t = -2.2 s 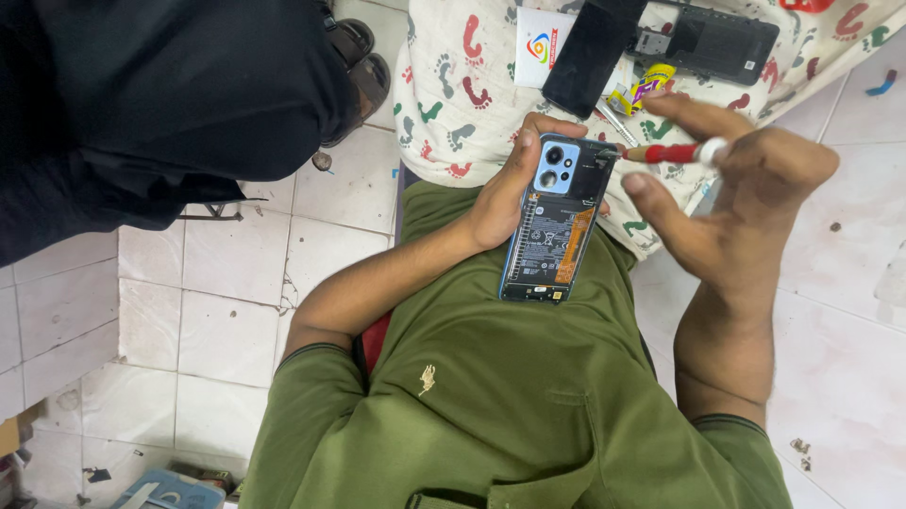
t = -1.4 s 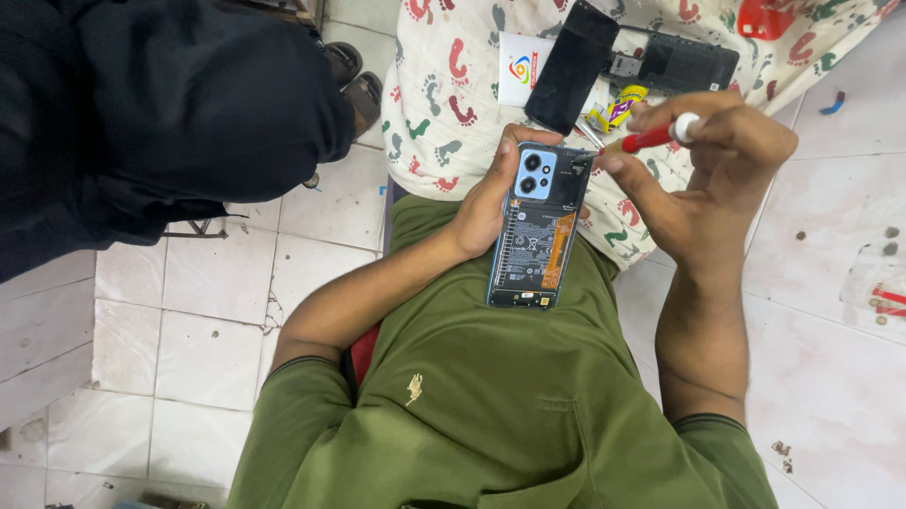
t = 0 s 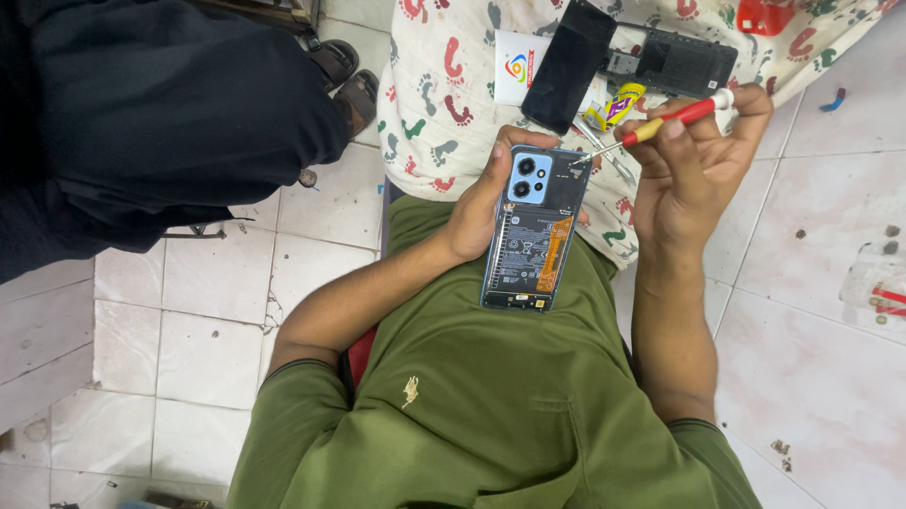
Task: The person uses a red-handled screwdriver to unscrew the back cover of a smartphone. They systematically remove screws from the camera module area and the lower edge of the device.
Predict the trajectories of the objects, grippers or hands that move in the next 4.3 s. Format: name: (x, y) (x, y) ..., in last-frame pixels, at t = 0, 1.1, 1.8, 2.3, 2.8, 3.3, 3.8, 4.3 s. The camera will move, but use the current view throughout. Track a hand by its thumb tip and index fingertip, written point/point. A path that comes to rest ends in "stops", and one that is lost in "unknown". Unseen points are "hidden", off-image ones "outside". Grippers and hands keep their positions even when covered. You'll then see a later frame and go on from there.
red-handled screwdriver: (654, 129) (652, 126) (665, 171) (639, 183) (646, 191) (657, 186) (658, 178) (653, 192)
right hand: (675, 121)/(734, 92) (659, 101)/(721, 89) (650, 163)/(751, 177) (617, 190)/(695, 201) (624, 193)/(720, 188) (638, 189)/(730, 191) (640, 180)/(735, 184) (634, 193)/(728, 188)

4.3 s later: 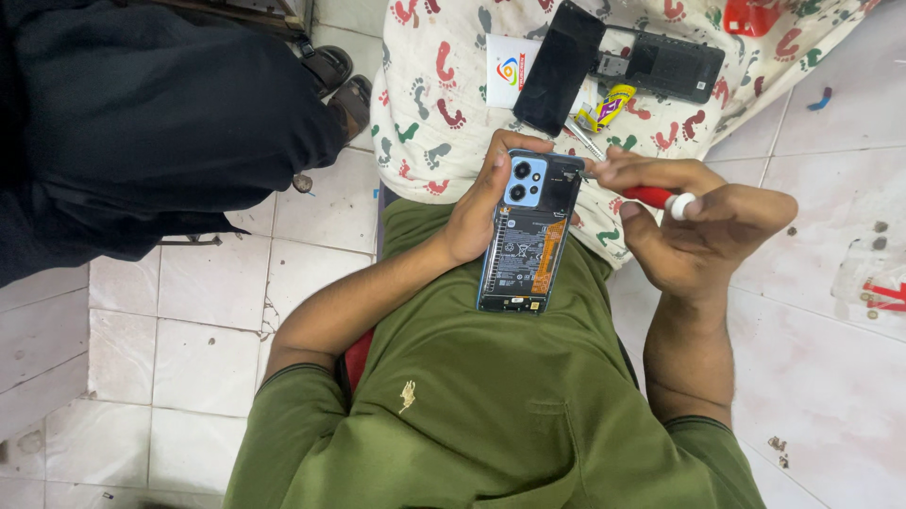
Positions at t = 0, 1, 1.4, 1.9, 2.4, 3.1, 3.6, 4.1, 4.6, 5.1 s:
red-handled screwdriver: (641, 192) (678, 143) (650, 134) (642, 210) (604, 239) (622, 216) (620, 214) (611, 229) (611, 239) (617, 237)
right hand: (623, 193)/(714, 188) (681, 142)/(766, 107) (662, 127)/(709, 106) (621, 204)/(718, 214) (584, 239)/(656, 259) (597, 227)/(682, 226) (596, 232)/(684, 227) (596, 245)/(666, 249) (597, 245)/(672, 241) (594, 231)/(682, 238)

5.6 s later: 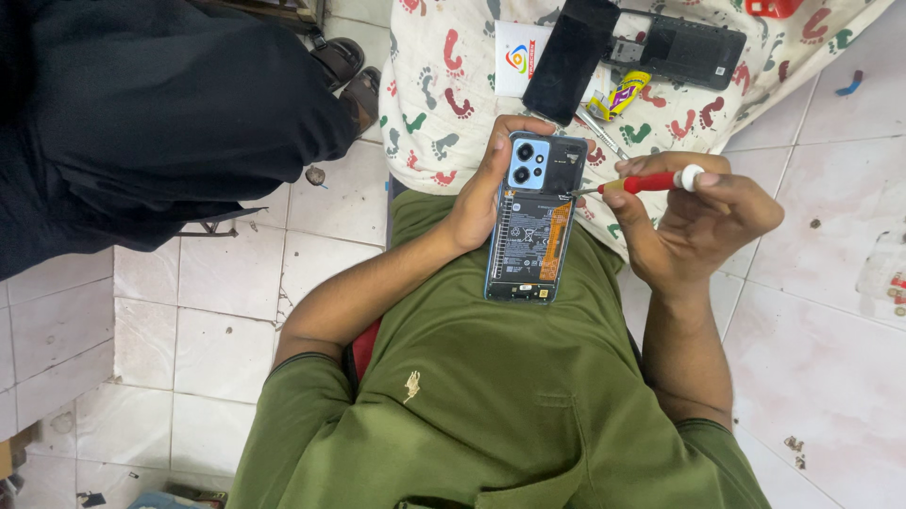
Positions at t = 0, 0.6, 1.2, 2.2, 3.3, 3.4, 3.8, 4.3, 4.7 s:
blue smartphone with exposed battery: (535, 218) (535, 216) (549, 219) (563, 221) (494, 139) (492, 142) (495, 141) (496, 143) (504, 145)
red-handled screwdriver: (640, 182) (632, 151) (660, 165) (699, 207) (529, 228) (524, 231) (530, 211) (529, 217) (536, 217)
left hand: (497, 137)/(549, 132) (492, 133)/(544, 132) (577, 218)/(583, 174) (510, 158)/(605, 178) (440, 99)/(524, 105) (439, 102)/(521, 105) (441, 98)/(522, 102) (443, 102)/(524, 109) (449, 100)/(528, 107)
right hand: (609, 192)/(702, 182) (642, 137)/(698, 96) (661, 162)/(745, 143) (713, 206)/(801, 192) (519, 241)/(568, 238) (528, 239)/(570, 232) (524, 229)/(571, 210) (528, 236)/(568, 223) (526, 222)/(581, 212)

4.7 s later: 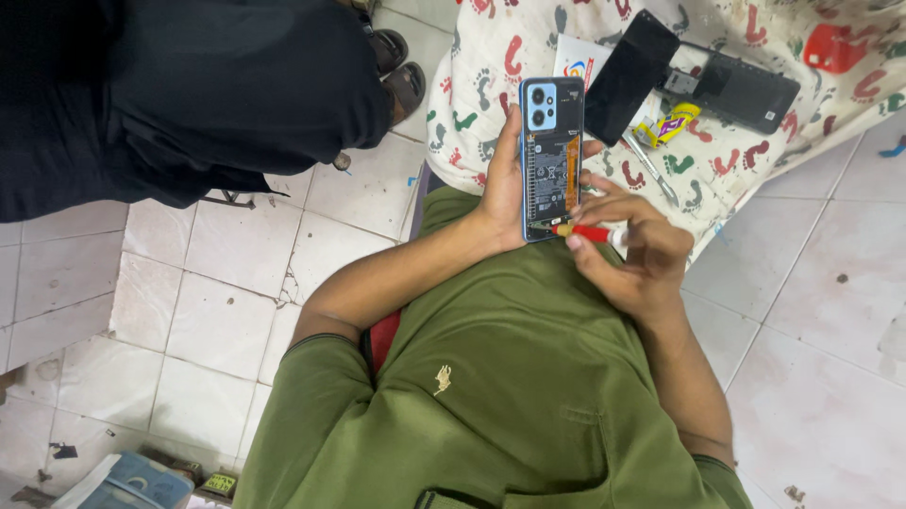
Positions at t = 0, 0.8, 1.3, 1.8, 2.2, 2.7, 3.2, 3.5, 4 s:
blue smartphone with exposed battery: (552, 158) (549, 155) (550, 156) (557, 158) (558, 156) (550, 143) (543, 143) stops
red-handled screwdriver: (583, 232) (568, 237) (575, 230) (578, 225) (569, 226) (606, 195) (614, 209) (606, 220) (602, 222)
left hand: (506, 109)/(581, 125) (503, 97)/(588, 122) (503, 98)/(589, 121) (513, 99)/(593, 118) (514, 98)/(592, 112) (495, 97)/(587, 96) (488, 99)/(573, 86) (490, 99)/(575, 103) (486, 100)/(574, 101)
right hand: (571, 236)/(631, 232) (556, 239)/(601, 233) (556, 235)/(608, 227) (554, 244)/(609, 224) (559, 244)/(608, 226) (606, 184)/(667, 165) (613, 194)/(685, 183) (593, 223)/(664, 211) (585, 224)/(656, 213)

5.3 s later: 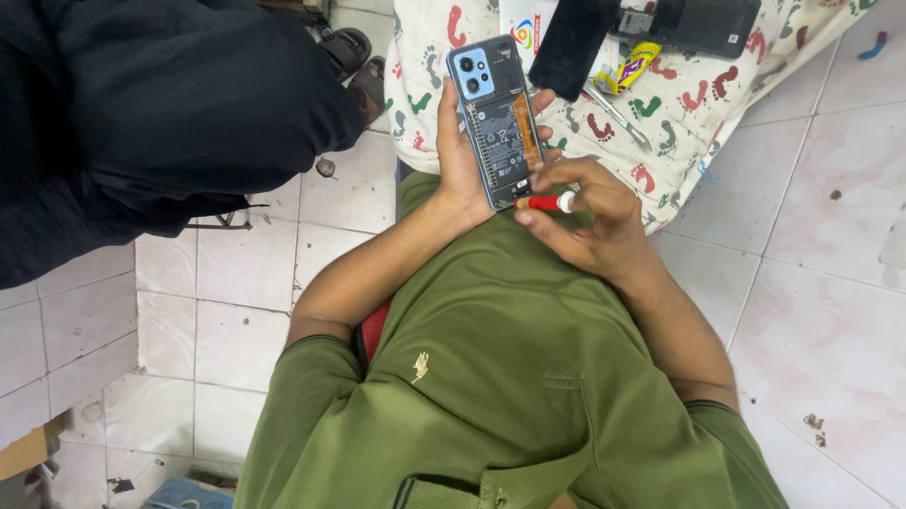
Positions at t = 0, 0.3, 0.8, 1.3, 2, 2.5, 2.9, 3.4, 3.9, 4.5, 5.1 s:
red-handled screwdriver: (539, 202) (544, 202) (538, 191) (538, 187) (548, 164) (559, 155) (574, 168) (571, 181) (568, 184) (569, 188) (550, 200)
right hand: (528, 220)/(575, 204) (529, 216)/(574, 197) (529, 213)/(570, 193) (528, 205)/(572, 182) (555, 169)/(604, 137) (577, 141)/(630, 120) (582, 165)/(641, 153) (567, 185)/(622, 174) (564, 190)/(621, 175) (566, 196)/(624, 178) (536, 212)/(580, 199)

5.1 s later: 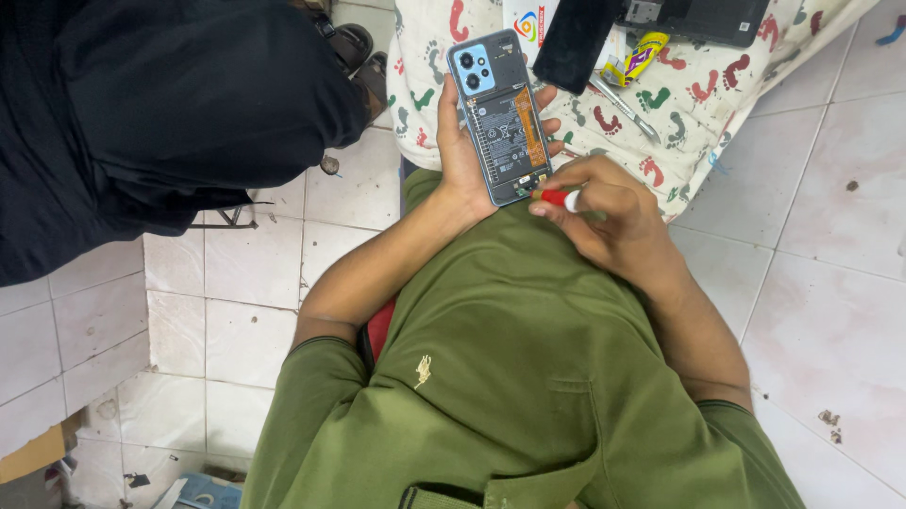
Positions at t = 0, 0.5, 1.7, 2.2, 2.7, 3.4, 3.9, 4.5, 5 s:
red-handled screwdriver: (553, 197) (559, 176) (543, 200) (570, 171) (580, 149) (599, 162) (559, 200) (563, 190) (561, 189)
right hand: (540, 208)/(583, 196) (543, 202)/(592, 178) (540, 209)/(580, 188) (570, 181)/(631, 154) (589, 156)/(636, 116) (594, 171)/(660, 154) (555, 211)/(586, 200) (562, 206)/(596, 192) (557, 206)/(596, 190)

